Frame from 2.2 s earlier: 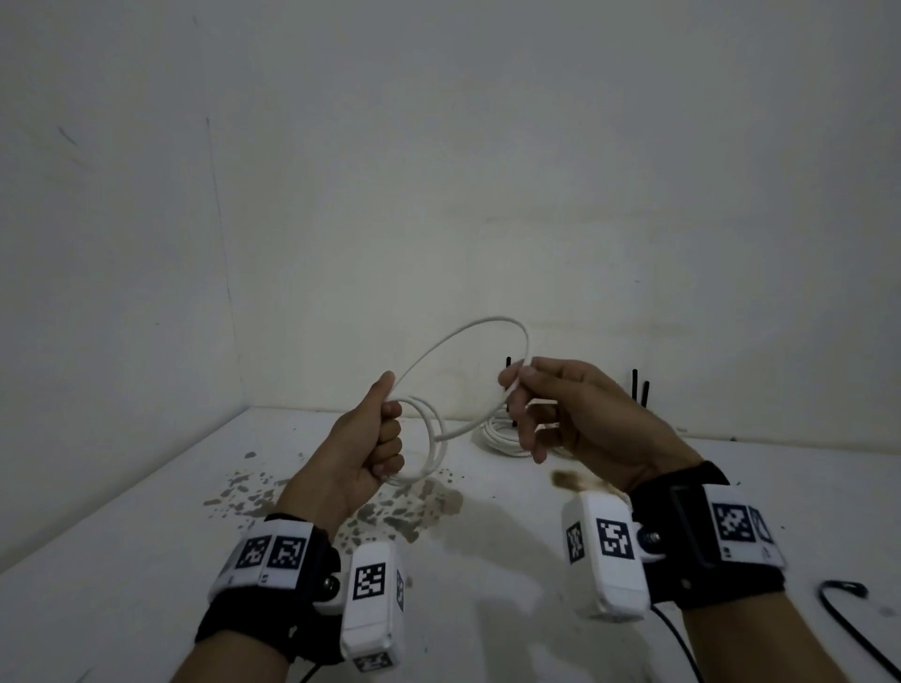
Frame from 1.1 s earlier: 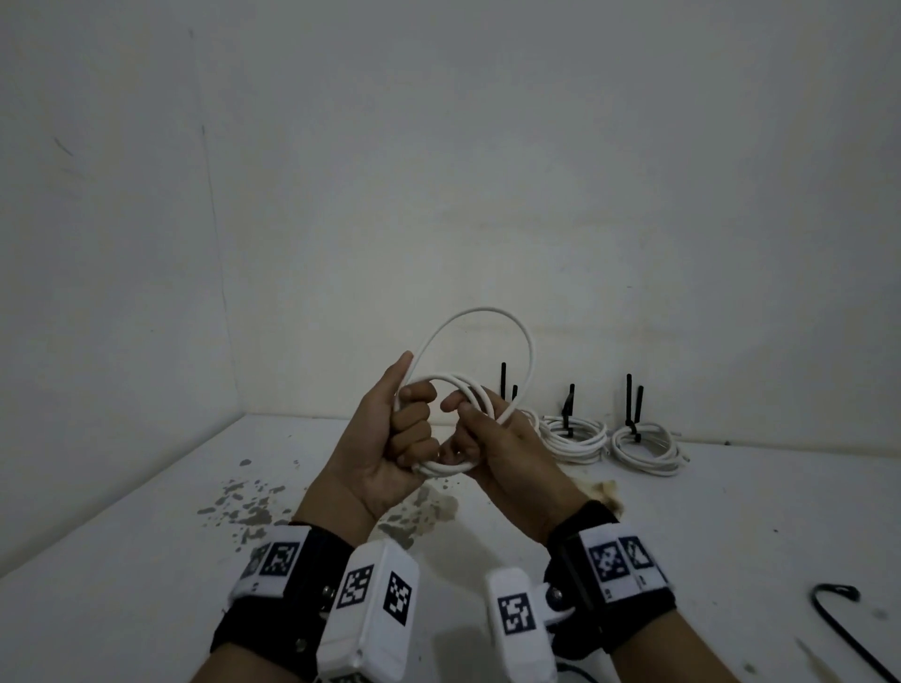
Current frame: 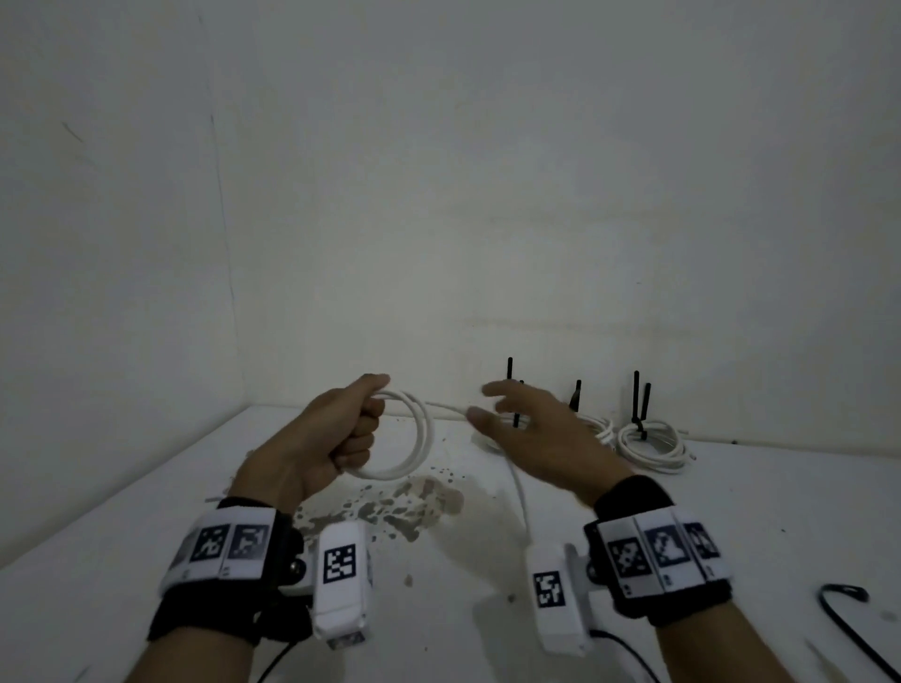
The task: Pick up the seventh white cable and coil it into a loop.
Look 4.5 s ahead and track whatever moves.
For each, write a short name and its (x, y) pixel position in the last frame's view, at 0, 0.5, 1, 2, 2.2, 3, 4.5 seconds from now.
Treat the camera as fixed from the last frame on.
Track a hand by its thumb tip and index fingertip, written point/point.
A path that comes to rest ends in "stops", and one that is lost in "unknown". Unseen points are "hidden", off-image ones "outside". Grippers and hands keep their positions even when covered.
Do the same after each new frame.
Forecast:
white cable: (394, 434) (450, 423) (470, 423) (447, 404) (438, 404) (385, 405) (445, 421)
left hand: (387, 375)/(365, 407) (449, 366)/(425, 394) (463, 365)/(427, 404) (397, 353)/(400, 378) (392, 354)/(393, 378) (353, 364)/(358, 371) (428, 350)/(410, 399)
right hand: (467, 408)/(476, 390) (465, 371)/(468, 401) (486, 343)/(494, 394) (470, 402)/(476, 383) (474, 411)/(478, 390) (481, 390)/(491, 416) (492, 394)/(474, 389)

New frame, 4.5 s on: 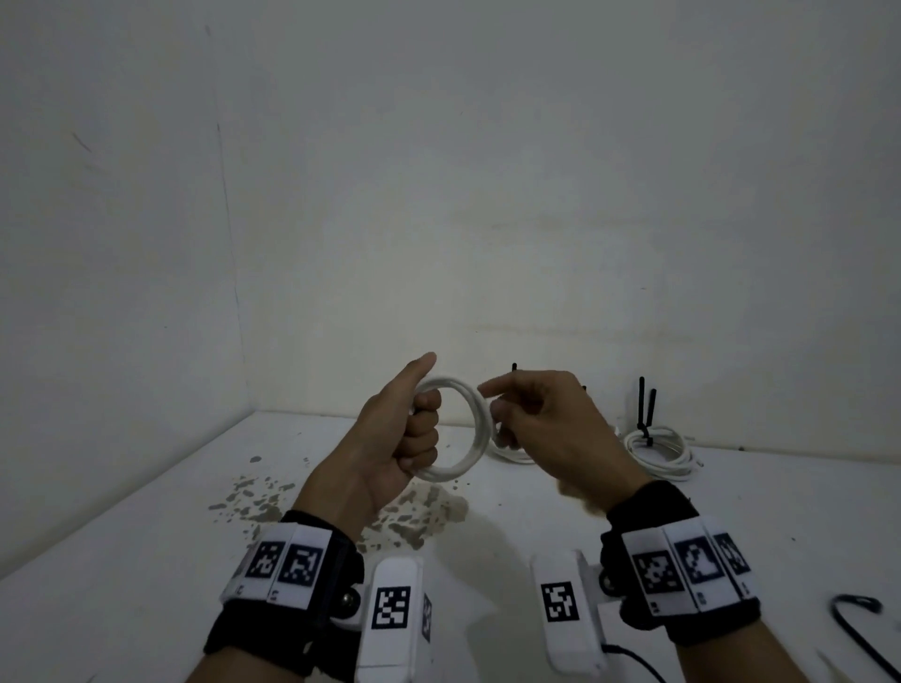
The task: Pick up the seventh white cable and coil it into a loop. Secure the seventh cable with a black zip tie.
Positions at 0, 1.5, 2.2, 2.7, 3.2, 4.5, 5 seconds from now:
white cable: (450, 428) (450, 422) (469, 447) (478, 440) (477, 436) (718, 526) (763, 545)
black zip tie: (857, 635) (857, 635) (857, 635) (857, 635) (857, 635) outside outside
left hand: (433, 357)/(415, 406) (415, 350)/(429, 408) (461, 373)/(439, 414) (468, 369)/(456, 411) (467, 367)/(453, 409) (705, 459)/(695, 490) (751, 474)/(753, 514)
right hand: (497, 400)/(479, 395) (471, 417)/(472, 405) (472, 401)/(471, 390) (497, 373)/(485, 393) (506, 356)/(503, 398) (817, 595)/(876, 600) (857, 550)/(873, 565)

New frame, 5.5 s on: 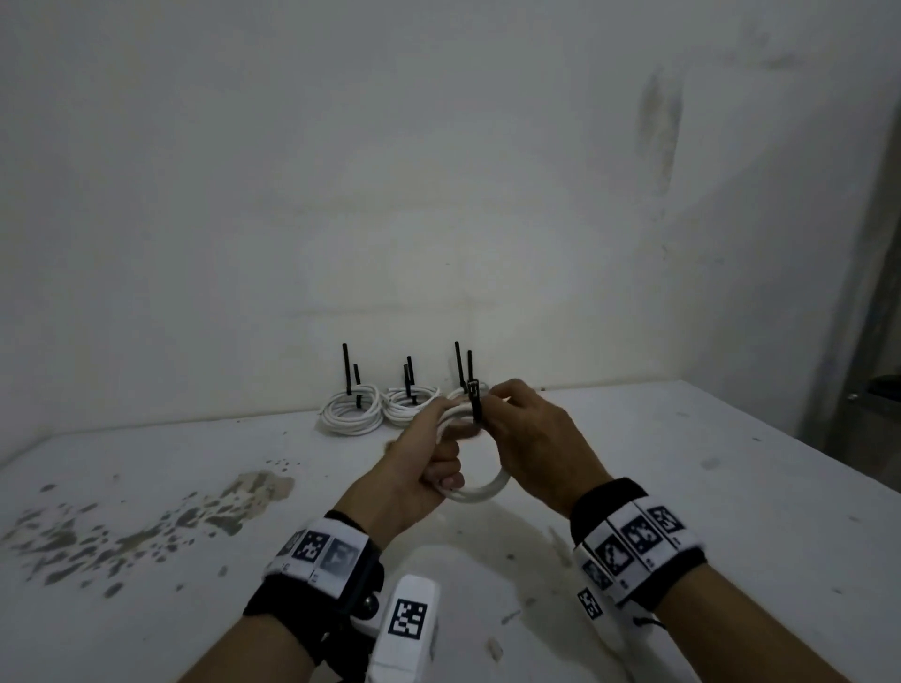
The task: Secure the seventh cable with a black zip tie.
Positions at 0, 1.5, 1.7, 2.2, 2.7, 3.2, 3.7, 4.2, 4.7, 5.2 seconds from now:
white cable: (473, 453) (255, 474) (251, 477) (253, 455) (245, 453) (264, 460) (248, 456) (278, 440) (294, 455) (345, 398)
black zip tie: (476, 401) (222, 421) (222, 428) (194, 425) (156, 421) (192, 417) (157, 429) (209, 400) (244, 400) (312, 364)
left hand: (457, 399)/(462, 435) (269, 426)/(279, 438) (263, 431)/(276, 436) (271, 401)/(285, 406) (225, 396)/(238, 405) (256, 403)/(258, 435) (236, 400)/(228, 444) (244, 394)/(260, 415) (259, 424)/(274, 435) (315, 410)/(328, 405)
right hand: (490, 426)/(480, 419) (296, 407)/(290, 400) (293, 412)/(286, 407) (272, 390)/(268, 401) (261, 404)/(254, 411) (270, 377)/(265, 395) (220, 407)/(221, 424) (259, 348)/(266, 366) (321, 447)/(320, 450) (368, 393)/(373, 404)

